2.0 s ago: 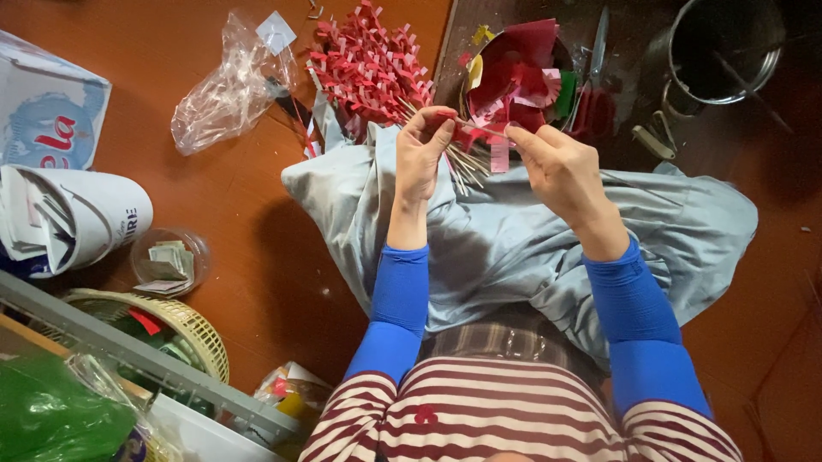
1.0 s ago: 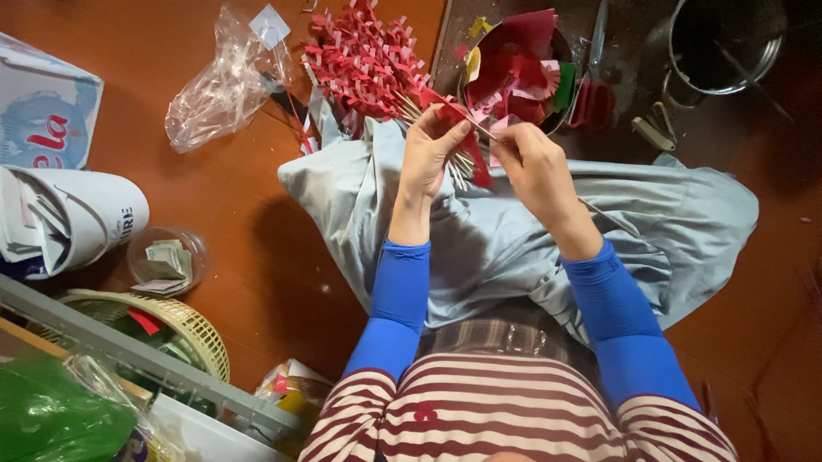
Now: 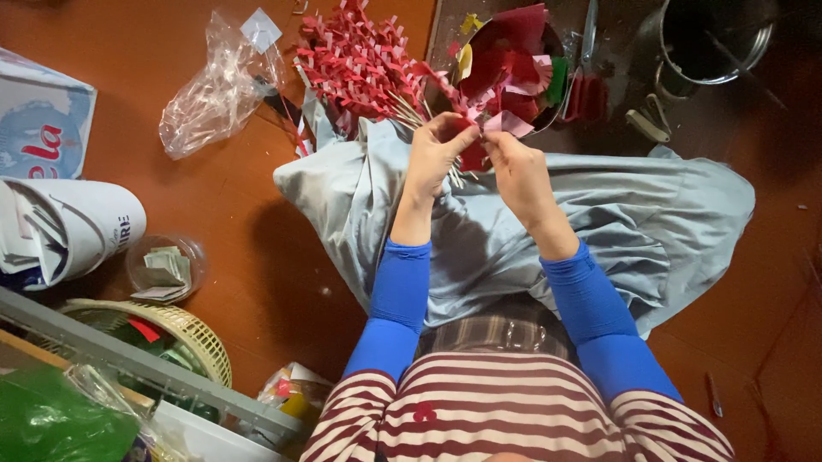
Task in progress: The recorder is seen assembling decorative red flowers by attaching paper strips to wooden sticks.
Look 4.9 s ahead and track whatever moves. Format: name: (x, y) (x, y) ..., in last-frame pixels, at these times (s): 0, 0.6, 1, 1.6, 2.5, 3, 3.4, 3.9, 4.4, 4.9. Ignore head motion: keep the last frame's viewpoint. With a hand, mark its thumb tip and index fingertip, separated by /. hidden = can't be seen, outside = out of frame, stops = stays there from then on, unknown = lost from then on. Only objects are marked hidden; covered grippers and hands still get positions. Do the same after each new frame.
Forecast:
wooden stick with red paper fringe: (485, 132) (483, 135) (480, 134) (477, 144) (467, 127) (464, 125) (454, 130) (443, 124) (426, 118) hidden
glue applicator stick: (745, 71) (745, 71) (745, 71) (729, 62) (528, 144) (709, 48) (718, 92) stops
left hand: (474, 130)/(471, 123) (474, 124)/(474, 117) (461, 129)/(461, 119) (452, 125)/(449, 117) (440, 113)/(436, 108) (439, 113)/(435, 110) (429, 113)/(429, 112) (428, 110)/(424, 105) (410, 110)/(402, 100) (421, 107)/(415, 94)
right hand: (489, 145)/(487, 135) (490, 151)/(495, 149) (495, 154)/(491, 152) (737, 85)/(740, 64) (581, 178)/(570, 162) (724, 110)/(725, 96) (493, 167)/(499, 151) (495, 165)/(497, 158) (483, 173)/(482, 160) (516, 139)/(517, 134)

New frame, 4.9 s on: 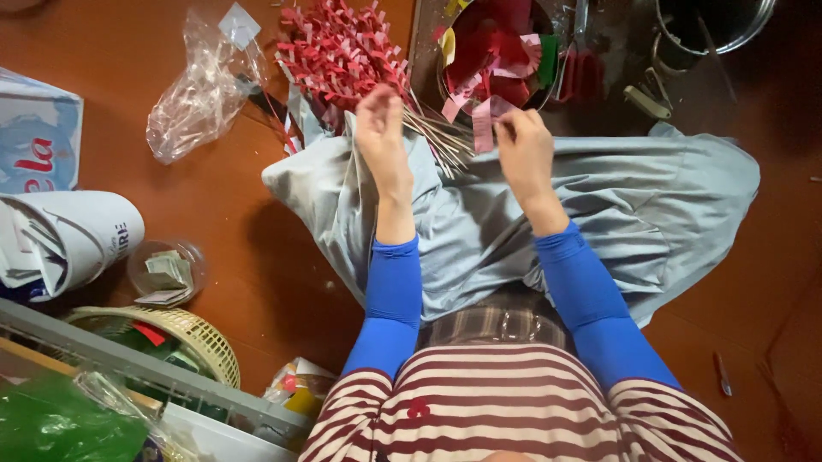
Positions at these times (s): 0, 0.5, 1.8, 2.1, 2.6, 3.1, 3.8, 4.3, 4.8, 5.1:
red fringed paper strip: (485, 122) (486, 110) (403, 115) (390, 130) (353, 121) (365, 131) (471, 112) (428, 146) (428, 160) (432, 153)
thin red-tinted wooden stick: hidden hidden hidden hidden (809, 274) (760, 264) (742, 107) (656, 129) (503, 168) (506, 165)
left hand: (397, 100)/(390, 88) (486, 144)/(488, 124) (351, 114)/(351, 107) (357, 116)/(353, 104) (332, 106)/(325, 97) (347, 107)/(344, 109) (409, 122)/(405, 115) (405, 126)/(403, 119) (416, 127)/(408, 116) (416, 127)/(413, 118)
right hand: (498, 125)/(499, 119) (498, 126)/(492, 140) (525, 97)/(535, 79) (665, 128)/(683, 114) (781, 269)/(815, 256) (751, 227)/(750, 233) (720, 91)/(722, 84) (665, 142)/(660, 122) (519, 182)/(510, 164) (522, 179)/(511, 162)

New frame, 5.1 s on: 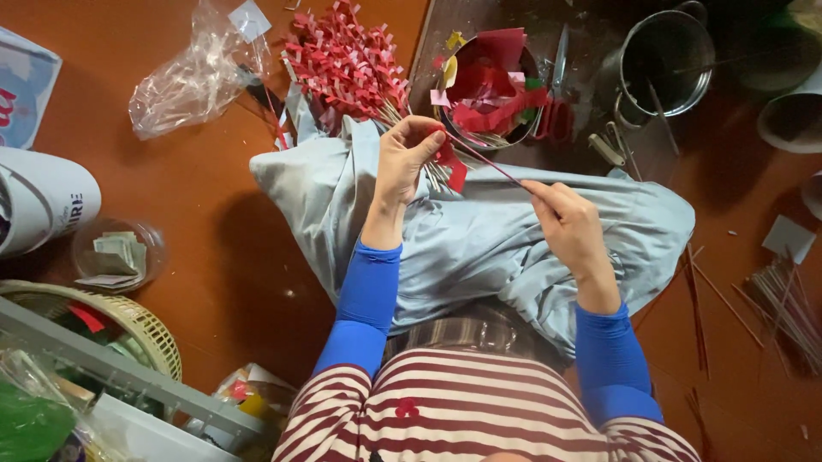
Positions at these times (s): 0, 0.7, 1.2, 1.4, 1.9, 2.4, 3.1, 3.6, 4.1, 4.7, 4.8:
red fringed paper strip: (450, 162) (480, 141) (487, 150) (475, 149) (484, 166) (473, 152) (471, 148) (471, 164) (475, 162) (469, 144) (473, 144)
thin red-tinted wooden stick: (520, 184) (556, 208) (549, 208) (549, 210) (538, 208) (540, 189) (520, 189) (512, 178) (506, 174) (495, 169) (493, 165)
left hand: (440, 134)/(437, 126) (475, 168)/(474, 165) (469, 158)/(471, 153) (463, 151)/(466, 147) (467, 153)/(468, 149) (471, 158)/(470, 131) (477, 157)/(478, 144) (478, 152)/(476, 143) (480, 152)/(477, 145) (490, 160)/(488, 152) (486, 158)/(487, 150)
right hand: (534, 198)/(527, 181) (505, 180)/(487, 155) (500, 175)/(506, 164) (495, 178)/(503, 173) (501, 185)/(496, 178) (515, 175)/(520, 172) (502, 178)/(506, 169) (504, 178)/(508, 163) (506, 182)/(512, 162) (498, 175)/(500, 174) (499, 178)/(499, 171)

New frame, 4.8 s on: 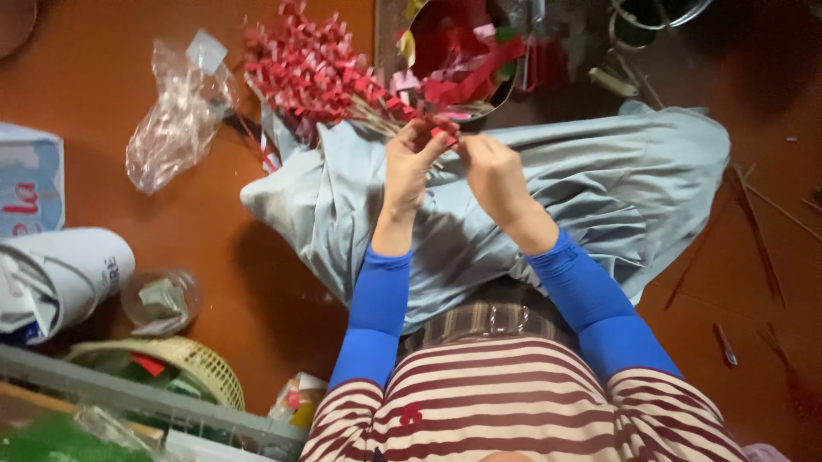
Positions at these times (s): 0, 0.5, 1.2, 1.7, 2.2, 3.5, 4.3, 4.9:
glue applicator stick: (668, 21) (663, 14) (541, 95) (526, 57) (633, 28) stops
red fringed paper strip: (430, 123) (404, 130) (395, 127) (401, 128) (405, 133) (368, 123) hidden hidden
thin red-tinted wooden stick: (456, 139) (434, 144) (429, 130) (429, 132) (429, 131) (397, 138) hidden hidden
red fringed paper strip: hidden hidden hidden hidden hidden hidden (453, 117) (434, 155)
left hand: (447, 134)/(448, 124) (402, 126)/(405, 121) (390, 120)/(393, 117) (397, 121)/(403, 115) (400, 122)/(409, 115) (374, 117)/(380, 113) (439, 139)/(432, 110) (401, 133)/(394, 124)
right hand: (465, 151)/(462, 144) (654, 31)/(661, 13) (571, 123)/(559, 113) (566, 115)/(565, 101) (464, 161)/(471, 128) (437, 164)/(435, 159) (451, 134)/(456, 124) (743, 113)/(749, 108)

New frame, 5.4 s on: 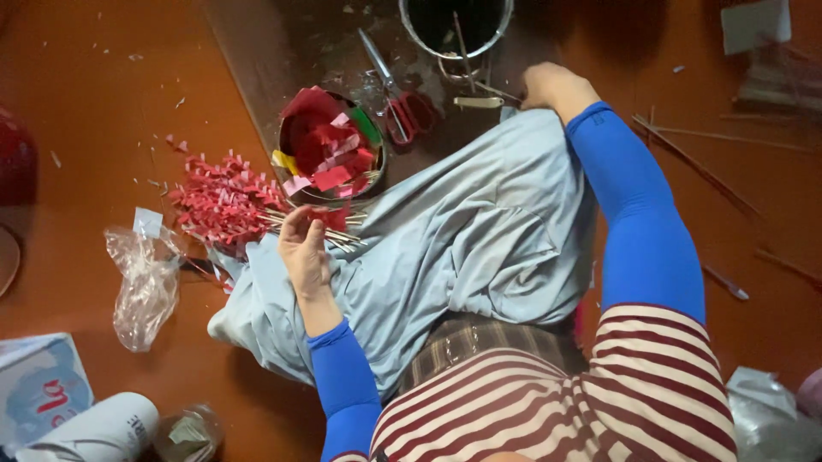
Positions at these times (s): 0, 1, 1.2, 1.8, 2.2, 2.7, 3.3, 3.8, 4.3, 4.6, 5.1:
red fringed paper strip: (326, 219) (329, 210) (329, 208) (322, 204) (311, 214) (319, 224) (318, 230) (318, 240) (312, 244) (312, 238) (312, 234)
thin red-tinted wooden stick: (514, 98) (508, 23) (506, 5) (461, 3) (436, 127) (377, 189) (381, 207) (393, 208) (386, 216) (385, 212) (368, 215)
left hand: (318, 222)/(307, 207) (357, 253)/(318, 196) (341, 233)/(316, 193) (313, 218)/(308, 211) (297, 216)/(291, 210) (301, 219)/(298, 217) (304, 223)/(298, 215) (315, 220)/(313, 216) (305, 233)/(300, 240) (306, 229)/(304, 223) (298, 225)/(301, 218)
right hand: (522, 112)/(529, 94) outside (482, 2)/(474, 2) outside/(452, 3) (440, 136)/(429, 127) (420, 208)/(405, 190) (412, 206)/(397, 197) (347, 235)/(309, 235) (351, 231)/(301, 236) (343, 228)/(300, 234) (331, 229)/(325, 224)

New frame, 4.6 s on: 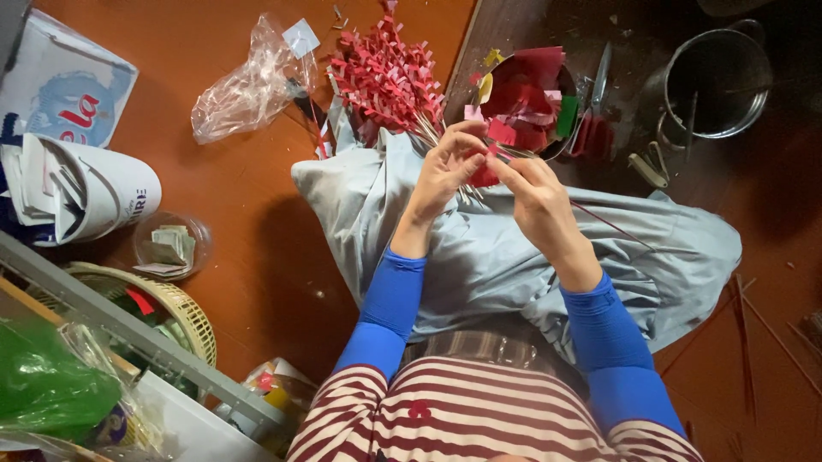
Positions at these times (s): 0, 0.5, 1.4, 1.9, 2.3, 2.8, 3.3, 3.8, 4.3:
red fringed paper strip: (484, 171) (480, 167) (480, 158) (476, 162) (438, 125) (477, 150) (479, 165) (486, 169) (481, 152)
thin red-tinted wooden stick: (572, 203) (543, 192) (528, 184) (544, 199) (526, 116) (533, 171) (516, 175) (508, 171) (506, 169)
small red paper scrap: hidden hidden hidden (489, 191) (520, 191) (519, 204) stops
left hand: (482, 159)/(484, 153) (474, 150)/(480, 146) (479, 155)/(478, 143) (478, 157)/(476, 147) (422, 121)/(420, 110) (470, 145)/(467, 129) (481, 151)/(478, 145) (491, 160)/(485, 152) (497, 159)/(498, 146)
right hand: (518, 185)/(491, 159) (503, 177)/(501, 169) (505, 175)/(505, 165) (504, 186)/(493, 171) (544, 211)/(539, 197) (529, 173)/(526, 163) (513, 176)/(511, 163) (505, 177)/(509, 171) (513, 177)/(519, 176)

